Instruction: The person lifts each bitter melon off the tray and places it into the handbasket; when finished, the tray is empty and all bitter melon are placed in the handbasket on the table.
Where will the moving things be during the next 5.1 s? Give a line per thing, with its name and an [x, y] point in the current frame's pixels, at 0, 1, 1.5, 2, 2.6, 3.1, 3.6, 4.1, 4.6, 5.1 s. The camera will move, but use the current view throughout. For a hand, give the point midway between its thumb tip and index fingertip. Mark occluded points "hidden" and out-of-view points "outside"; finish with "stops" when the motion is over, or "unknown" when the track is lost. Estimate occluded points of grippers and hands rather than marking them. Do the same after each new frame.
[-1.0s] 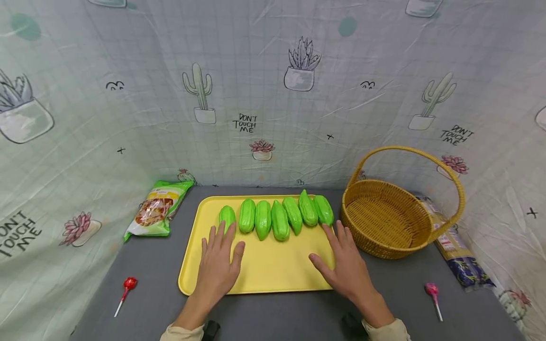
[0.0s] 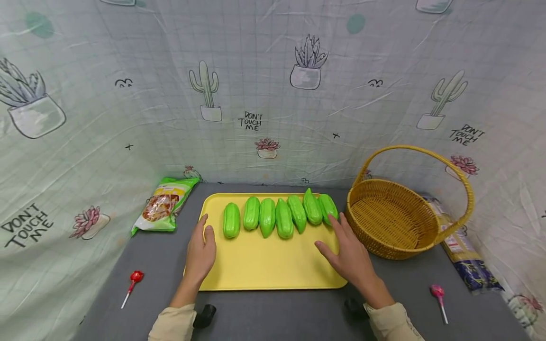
green bitter melon: [328, 209] [328, 209] [328, 209] [328, 209] [325, 207] [327, 207] [327, 206] [326, 201] [336, 196] [350, 197]
left hand: [205, 220] [188, 221] [188, 220] [192, 220] [193, 222] stops
right hand: [322, 230] [322, 214] [324, 211] [323, 210] [323, 211] [325, 211] [325, 211] [325, 207] [335, 204] [350, 204]

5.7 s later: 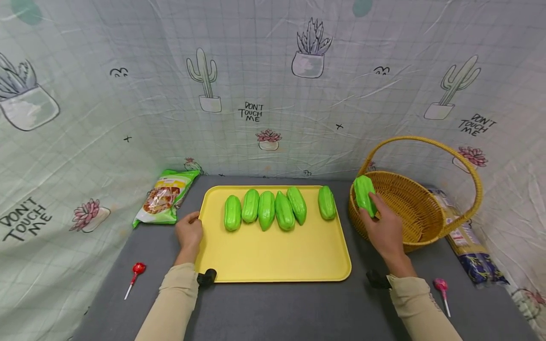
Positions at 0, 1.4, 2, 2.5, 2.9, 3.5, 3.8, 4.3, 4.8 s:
green bitter melon: [365, 195] [392, 203] [401, 209] stops
right hand: [365, 202] [392, 207] [400, 210] [401, 208] [402, 212] [398, 214] [399, 214] [401, 209] [390, 201]

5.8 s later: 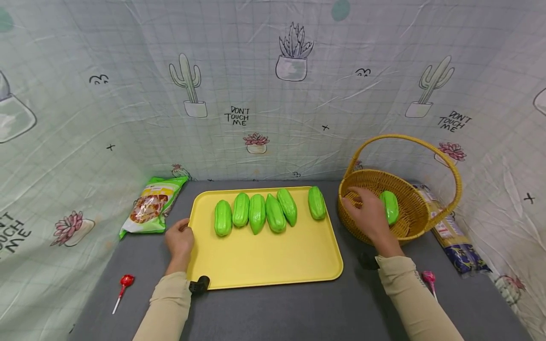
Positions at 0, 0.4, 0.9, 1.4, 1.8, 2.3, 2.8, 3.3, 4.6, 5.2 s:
green bitter melon: [317, 203] [317, 203] [317, 203] [317, 203] [316, 203] [315, 203] [314, 204] [314, 202] [325, 192] [338, 190]
right hand: [345, 194] [334, 196] [318, 199] [312, 205] [312, 208] [309, 208] [308, 208] [309, 205] [321, 197] [335, 196]

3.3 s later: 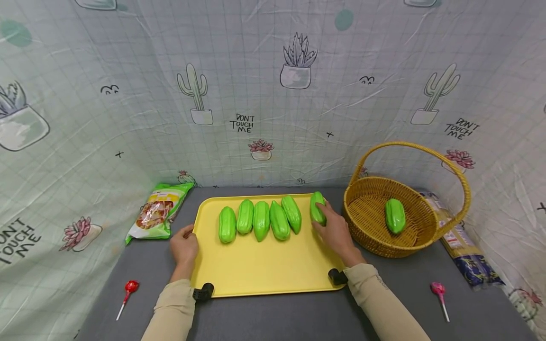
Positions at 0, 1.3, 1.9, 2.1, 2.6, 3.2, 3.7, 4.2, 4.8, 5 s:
green bitter melon: [318, 208] [330, 198] [343, 196] [347, 197] [363, 198] [370, 201] [373, 202] [375, 203] [377, 206] [378, 207]
right hand: [313, 212] [326, 203] [339, 203] [344, 202] [359, 203] [366, 204] [370, 205] [371, 205] [373, 207] [374, 208]

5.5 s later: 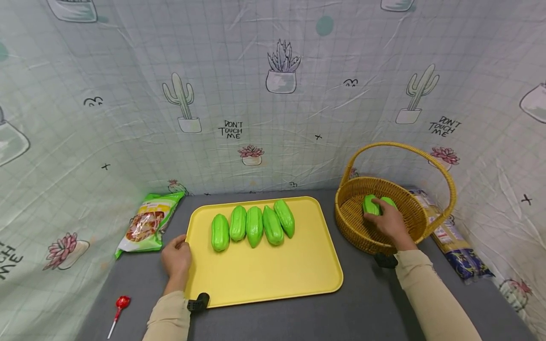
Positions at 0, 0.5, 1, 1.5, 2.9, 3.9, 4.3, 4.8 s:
right hand: [368, 207] [367, 208] [367, 210] [366, 203] [328, 201] [305, 207] [296, 212] [290, 214]

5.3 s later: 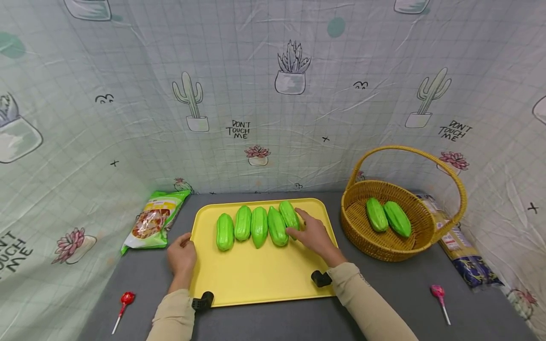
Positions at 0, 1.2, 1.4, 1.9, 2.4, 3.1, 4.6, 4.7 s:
green bitter melon: [289, 217] [289, 216] [289, 216] [289, 216] [290, 215] [295, 208] [322, 195] [326, 194]
right hand: [289, 219] [284, 222] [286, 222] [286, 222] [287, 222] [293, 216] [321, 204] [324, 203]

